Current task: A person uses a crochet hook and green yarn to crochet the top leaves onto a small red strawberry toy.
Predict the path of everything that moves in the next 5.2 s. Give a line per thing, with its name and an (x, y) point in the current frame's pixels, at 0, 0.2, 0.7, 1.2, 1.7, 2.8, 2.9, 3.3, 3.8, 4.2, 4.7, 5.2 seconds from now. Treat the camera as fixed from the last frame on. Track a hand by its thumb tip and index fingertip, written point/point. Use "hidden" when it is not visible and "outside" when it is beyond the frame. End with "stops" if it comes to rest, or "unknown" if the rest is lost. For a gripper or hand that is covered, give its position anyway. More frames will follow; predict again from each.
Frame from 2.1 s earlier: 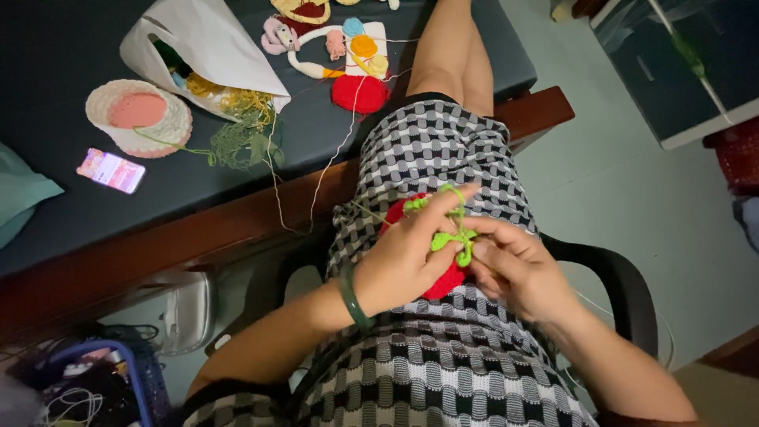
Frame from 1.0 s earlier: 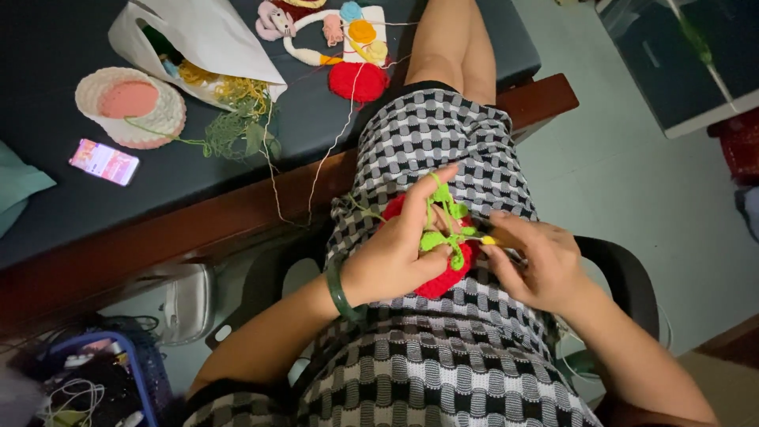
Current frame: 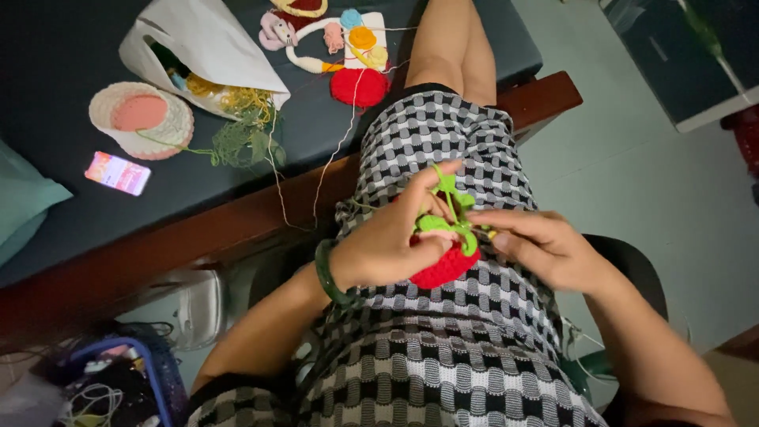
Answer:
red crocheted strawberry with green leaves: (444, 243) (438, 244) (449, 223) (446, 220) (436, 224) (454, 230) (453, 224) (449, 237) (446, 270) (444, 276) (439, 183) (448, 231)
yellow-handled crochet hook: (491, 235) (478, 228) (475, 212) (465, 214) (456, 215) (431, 255) (430, 244) (382, 224) (361, 240) (379, 281) (473, 220) (490, 226)
left hand: (446, 242)/(457, 166) (461, 235)/(457, 158) (451, 221)/(457, 138) (450, 206)/(467, 150) (454, 197)/(481, 171) (449, 206)/(474, 158) (446, 195)/(468, 156) (437, 194)/(470, 169) (426, 215)/(455, 202) (444, 240)/(483, 251) (475, 180)/(501, 140) (460, 180)/(482, 159)
right hand: (501, 241)/(473, 221) (489, 230)/(451, 220) (486, 221)/(448, 208) (480, 203)/(451, 197) (460, 232)/(464, 203) (479, 197)/(475, 215) (485, 189)/(478, 208) (487, 214)/(489, 226) (502, 261)/(491, 272) (498, 247)/(486, 246) (466, 238)/(495, 200) (480, 233)/(475, 197)

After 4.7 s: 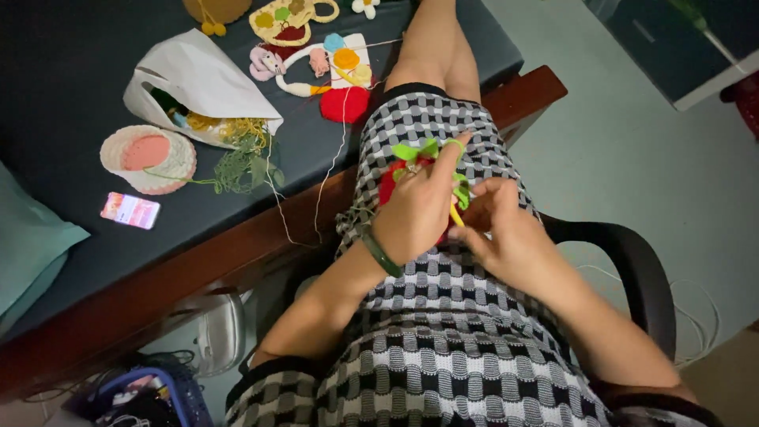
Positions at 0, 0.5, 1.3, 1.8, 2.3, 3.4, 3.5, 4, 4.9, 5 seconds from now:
red crocheted strawberry with green leaves: (417, 184) (429, 228) (424, 220) (425, 227) (429, 228) (415, 210) (414, 214) (421, 215) (428, 216) (428, 215)
yellow-handled crochet hook: (457, 216) (470, 220) (469, 235) (460, 232) (469, 230) (456, 214) (456, 217) (466, 207) (462, 217) (461, 217)
left hand: (452, 178)/(469, 137) (428, 178)/(455, 157) (370, 183)/(383, 171) (424, 220)/(431, 203) (428, 206)/(444, 185) (420, 238)/(441, 190) (412, 221)/(435, 189) (423, 208)/(431, 170) (424, 214)/(435, 173) (422, 216)/(433, 174)
right hand: (452, 234)/(475, 195) (462, 227)/(453, 194) (444, 249)/(448, 245) (437, 244)/(443, 242) (449, 241)/(450, 239) (458, 217)/(443, 205) (456, 222)/(439, 211) (466, 212)/(446, 198) (482, 219)/(454, 213) (482, 216)/(455, 213)

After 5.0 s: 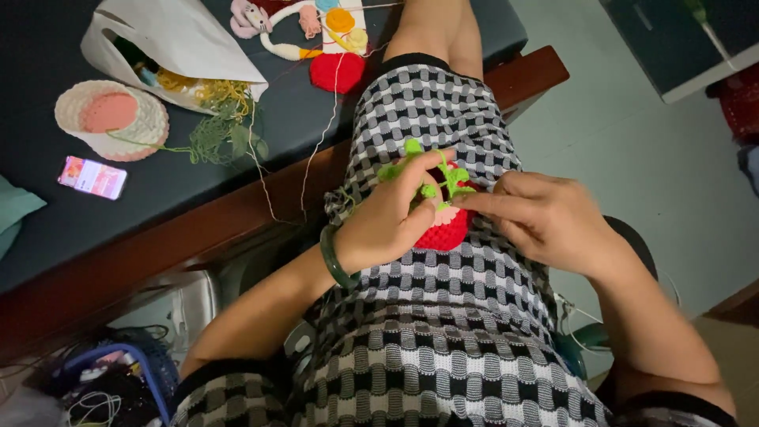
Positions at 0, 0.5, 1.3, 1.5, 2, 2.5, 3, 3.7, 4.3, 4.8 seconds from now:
red crocheted strawberry with green leaves: (434, 204) (434, 206) (411, 197) (413, 194) (430, 200) (437, 214) (429, 202) (439, 214) (438, 221) (431, 231)
left hand: (429, 205)/(441, 159) (433, 206)/(448, 159) (423, 211)/(436, 163) (416, 210)/(414, 189) (410, 199)/(385, 143) (419, 201)/(430, 135) (428, 216)/(443, 154) (442, 220)/(427, 145) (443, 211)/(432, 133) (430, 222)/(451, 145)
right hand: (492, 207)/(463, 203) (491, 215)/(463, 204) (457, 220)/(440, 200) (447, 216)/(442, 193) (461, 209)/(441, 191) (488, 220)/(458, 211) (475, 216)/(448, 199) (468, 209)/(494, 180) (474, 208)/(484, 192) (499, 210)/(483, 208)

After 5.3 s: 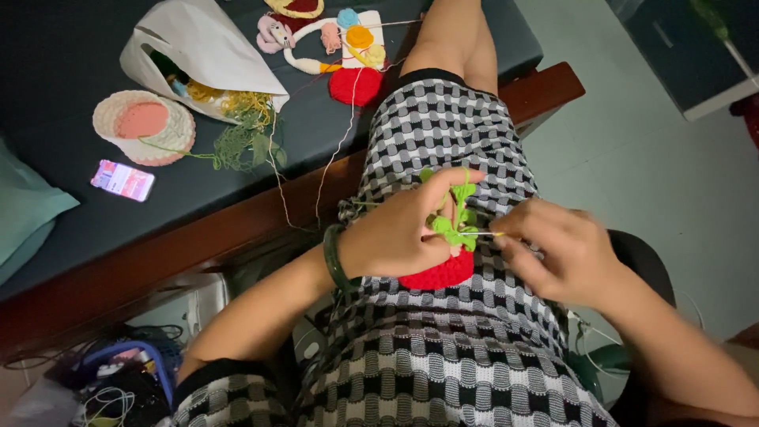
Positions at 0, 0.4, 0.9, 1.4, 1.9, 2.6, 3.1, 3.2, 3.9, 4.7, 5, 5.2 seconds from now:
red crocheted strawberry with green leaves: (440, 243) (443, 220) (428, 225) (431, 224) (418, 221) (420, 223) (415, 214) (413, 213) (410, 211) stops
yellow-handled crochet hook: (496, 234) (480, 214) (469, 216) hidden hidden hidden (467, 236) (464, 235) (478, 252) (473, 249) stops
left hand: (439, 239)/(476, 176) (452, 213)/(461, 153) (428, 195)/(446, 159) (441, 232)/(457, 172) (426, 244)/(444, 190) (431, 250)/(444, 193) (447, 247)/(444, 202) (448, 245)/(443, 208) (442, 236)/(450, 232) (430, 232)/(444, 225) stops
right hand: (502, 241)/(495, 234) (489, 220)/(462, 201) (479, 223)/(449, 206) (486, 238)/(458, 231) (492, 246)/(458, 236) (498, 256)/(457, 246) (469, 239)/(451, 224) (467, 240)/(452, 222) (477, 259)/(453, 253) (478, 255)/(450, 246) (476, 256)/(449, 245) (476, 251)/(449, 238)

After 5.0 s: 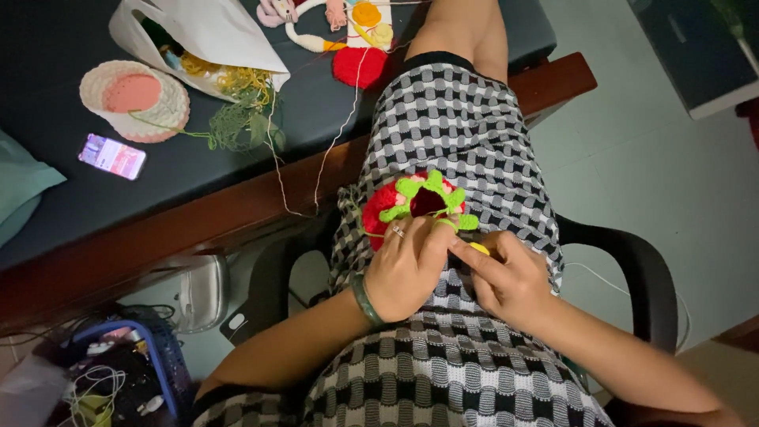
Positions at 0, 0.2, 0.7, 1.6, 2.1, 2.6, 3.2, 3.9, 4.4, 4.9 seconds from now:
red crocheted strawberry with green leaves: (414, 208) (415, 206) (421, 202) (440, 210) (450, 217) (460, 219) (452, 219) (440, 197) (460, 236) (470, 228)
yellow-handled crochet hook: (478, 248) (480, 244) (467, 228) (477, 230) (485, 229) (494, 229) (507, 243) (485, 224) (493, 224) (510, 229)
left hand: (434, 234)/(453, 224) (437, 233)/(453, 223) (448, 229)/(454, 201) (463, 227)/(440, 176) (464, 231)/(426, 158) (471, 242)/(438, 163) (461, 249)/(487, 183) (465, 232)/(500, 198) (466, 239)/(468, 147) (486, 235)/(497, 146)
right hand: (482, 257)/(455, 244) (482, 252)/(455, 237) (469, 236)/(463, 217) (481, 238)/(473, 210) (484, 228)/(481, 213) (506, 248)/(503, 230) (540, 249)/(513, 243) (493, 227)/(489, 218) (486, 236)/(507, 217) (509, 238)/(521, 219)

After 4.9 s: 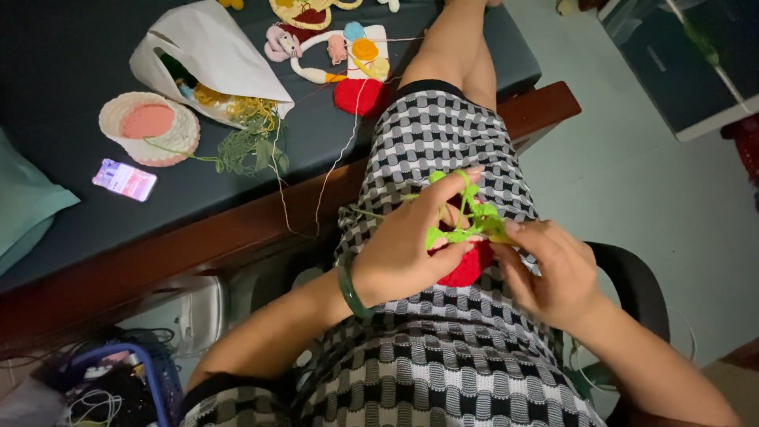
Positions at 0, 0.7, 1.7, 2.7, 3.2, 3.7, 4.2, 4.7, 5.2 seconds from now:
red crocheted strawberry with green leaves: (459, 235) (433, 272) (446, 261) (430, 211) (429, 221) (417, 223) (415, 219) (413, 216) (411, 209)
yellow-handled crochet hook: (498, 238) (487, 252) (484, 245) (479, 228) (474, 243) (490, 250) (487, 253) (481, 256) (466, 249)
left hand: (474, 241)/(480, 160) (445, 266)/(502, 191) (455, 242)/(494, 167) (454, 226)/(485, 170) (424, 242)/(467, 189) (419, 240)/(441, 221) (427, 242)/(451, 219) (430, 244)/(452, 230) (426, 238)/(442, 231)
right hand: (498, 247)/(507, 227) (502, 255)/(487, 249) (491, 247)/(470, 223) (480, 236)/(464, 215) (493, 246)/(468, 235) (492, 261)/(462, 250) (498, 266)/(464, 254) (483, 267)/(461, 259) (470, 262)/(450, 249)

